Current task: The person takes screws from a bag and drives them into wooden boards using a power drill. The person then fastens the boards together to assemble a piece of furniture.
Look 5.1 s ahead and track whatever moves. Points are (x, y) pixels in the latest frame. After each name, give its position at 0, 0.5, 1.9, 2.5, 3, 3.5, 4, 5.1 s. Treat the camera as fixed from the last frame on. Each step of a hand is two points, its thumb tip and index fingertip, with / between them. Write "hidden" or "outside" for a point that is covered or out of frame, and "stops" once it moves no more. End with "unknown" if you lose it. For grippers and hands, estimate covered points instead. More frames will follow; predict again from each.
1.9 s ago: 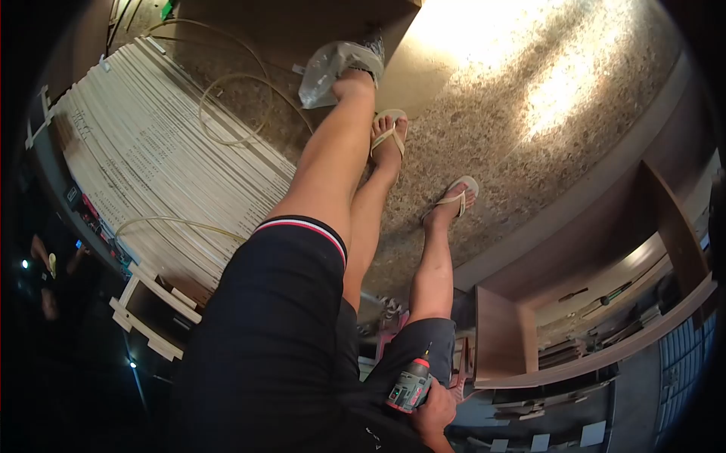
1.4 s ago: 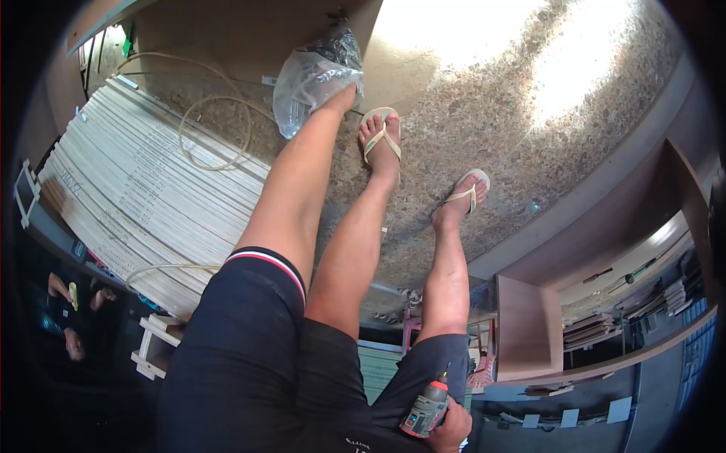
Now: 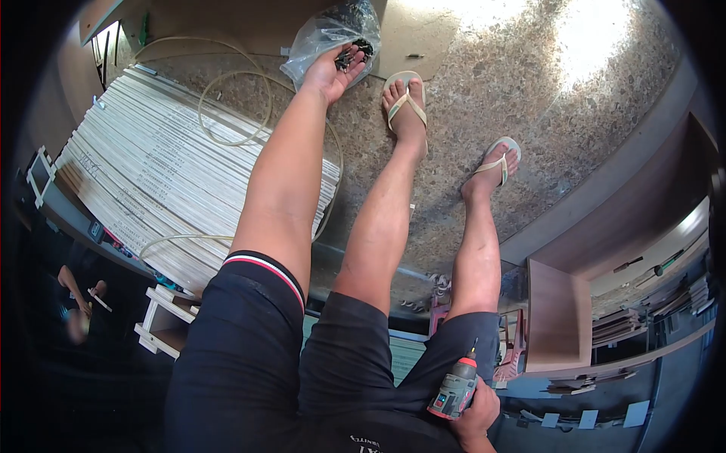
handful of black screws: (344, 59) (381, 77) (519, 136) (507, 142) (489, 142) (361, 46) hidden hidden
left hand: (340, 47)/(350, 44) (377, 66)/(397, 60) (513, 111)/(548, 100) (501, 132)/(533, 107) (480, 128)/(516, 111) (367, 46)/(350, 48) (417, 80)/(396, 81) unknown
right hand: (452, 395)/(475, 378) (454, 394)/(476, 376) (459, 393)/(483, 374) (462, 391)/(483, 373) (460, 391)/(482, 373) (458, 390)/(479, 372) (459, 391)/(482, 372) outside

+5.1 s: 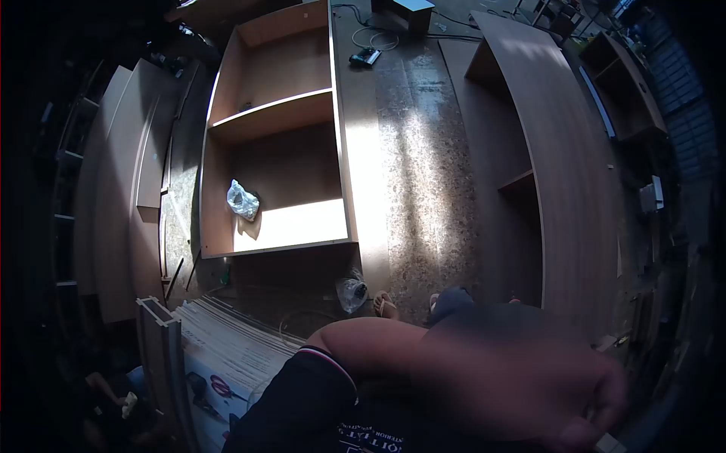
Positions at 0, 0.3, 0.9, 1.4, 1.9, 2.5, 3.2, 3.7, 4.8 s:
grey and red cordless drill: hidden hidden hidden (483, 23) outside outside outside (485, 1) (485, 4)
black connector screw: hidden hidden hidden hidden hidden outside outside (485, 7) (484, 9)
right hand: (504, 338)/(516, 323) (500, 334)/(509, 329) (529, 183)/(530, 179) (469, 27)/(470, 26) outside outside outside outside/(487, 4) outside/(485, 5)

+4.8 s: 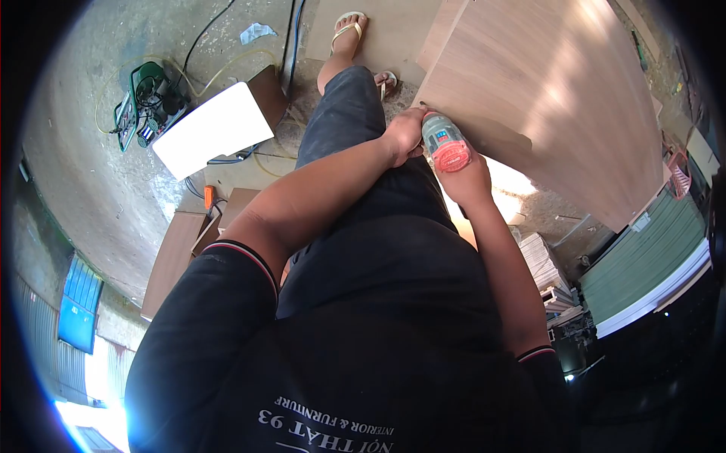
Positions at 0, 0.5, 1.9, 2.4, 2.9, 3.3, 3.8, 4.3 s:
grey and red cordless drill: (445, 142) (444, 141) (435, 357) (553, 221) (517, 48) (514, 32) (509, 33) (509, 28)
handful of black screws: hidden hidden (385, 66) (516, 22) hidden hidden hidden hidden
black connector screw: hidden hidden (638, 96) (586, 37) (498, 3) (501, 1) (488, 2) outside
left hand: (425, 112)/(438, 119) (410, 101)/(419, 119) unknown
right hand: (438, 160)/(450, 143) (437, 159)/(448, 145) (359, 341)/(499, 320) (502, 244)/(618, 172) (500, 57)/(517, 48) (504, 38)/(513, 41) stops

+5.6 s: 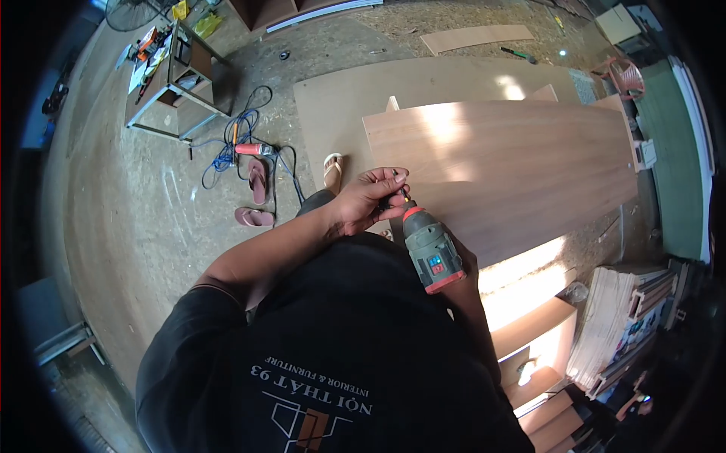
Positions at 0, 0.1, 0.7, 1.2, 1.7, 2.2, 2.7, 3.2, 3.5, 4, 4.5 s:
grey and red cordless drill: (432, 250) (426, 231) (381, 138) (379, 133) (376, 133) (376, 136) (381, 136) (367, 91) (350, 43) outside outside
black connector screw: (400, 181) (398, 171) (371, 136) (370, 134) (372, 136) (369, 130) (370, 133) hidden hidden hidden hidden
left hand: (400, 175)/(406, 177) (400, 165)/(403, 172) (374, 136)/(380, 139) (374, 136)/(377, 136) (372, 140)/(376, 141) (359, 119)/(364, 125) (366, 141)/(371, 148) (255, 79)/(261, 83) (283, 22)/(286, 22) outside outside
right hand: (421, 259)/(436, 220) (417, 243)/(432, 207) (371, 146)/(382, 144) (371, 139)/(381, 131) (373, 139)/(381, 130) (372, 144)/(382, 135) (370, 144)/(383, 142) (359, 99)/(370, 94) (350, 51)/(358, 47) outside outside

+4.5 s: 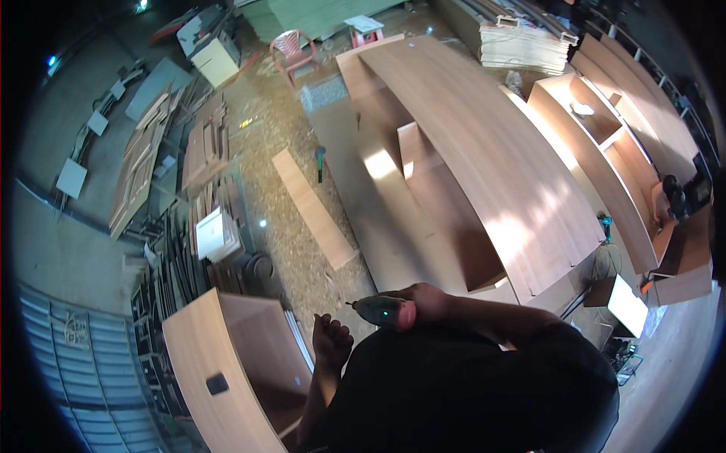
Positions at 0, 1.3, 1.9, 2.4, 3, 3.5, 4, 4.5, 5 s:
grey and red cordless drill: (386, 313) (412, 120) (398, 82) (425, 87) (429, 110) (436, 116) (438, 117) (435, 118) (449, 99)
black connector screw: hidden (379, 121) (400, 90) (428, 100) (432, 121) (439, 127) stops
left hand: (317, 314)/(325, 318) (376, 102)/(377, 104) (401, 75)/(404, 77) (433, 88)/(429, 90) (433, 118)/(430, 124) (440, 124)/(438, 128) (440, 126)/(438, 131) (432, 116)/(428, 117) (452, 107)/(451, 109)
right hand: (396, 324)/(376, 296) (410, 127)/(411, 109) (391, 86)/(407, 76) (423, 90)/(436, 85) (427, 111)/(439, 115) (433, 115)/(444, 121) (434, 114)/(445, 122) (431, 115)/(443, 124) (442, 95)/(457, 104)

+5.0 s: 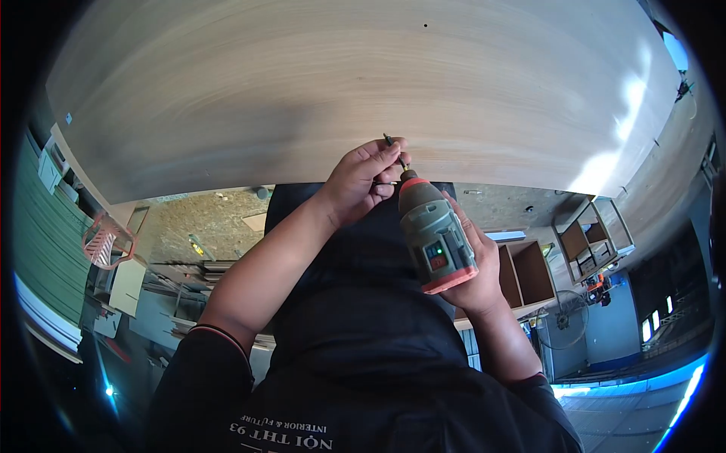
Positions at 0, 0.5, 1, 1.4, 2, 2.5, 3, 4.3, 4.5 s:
grey and red cordless drill: (434, 236) (456, 197) (498, 115) (500, 65) (504, 67) (497, 63) (525, 114) (555, 17) (553, 13)
handful of black screws: (379, 187) (401, 155) (441, 97) (452, 73) (413, 181) (370, 140) (382, 43) outside outside
black connector screw: (391, 144) (411, 110) (432, 45) (422, 26) (421, 24) (408, 20) hidden outside hidden
black connector screw: hidden hidden hidden hidden hidden hidden (382, 2) outside outside
left hand: (388, 139)/(398, 148) (412, 108)/(421, 124) (442, 49)/(458, 61) (439, 28)/(458, 31) (421, 156)/(442, 155) (388, 103)/(399, 105) outside outside outside
right hand: (423, 263)/(447, 197) (431, 227)/(464, 158) (474, 145)/(481, 124) (481, 102)/(489, 85) (482, 99)/(489, 85) (471, 97)/(476, 70) (492, 152)/(489, 114) (512, 49)/(511, 25) (508, 50)/(504, 12)

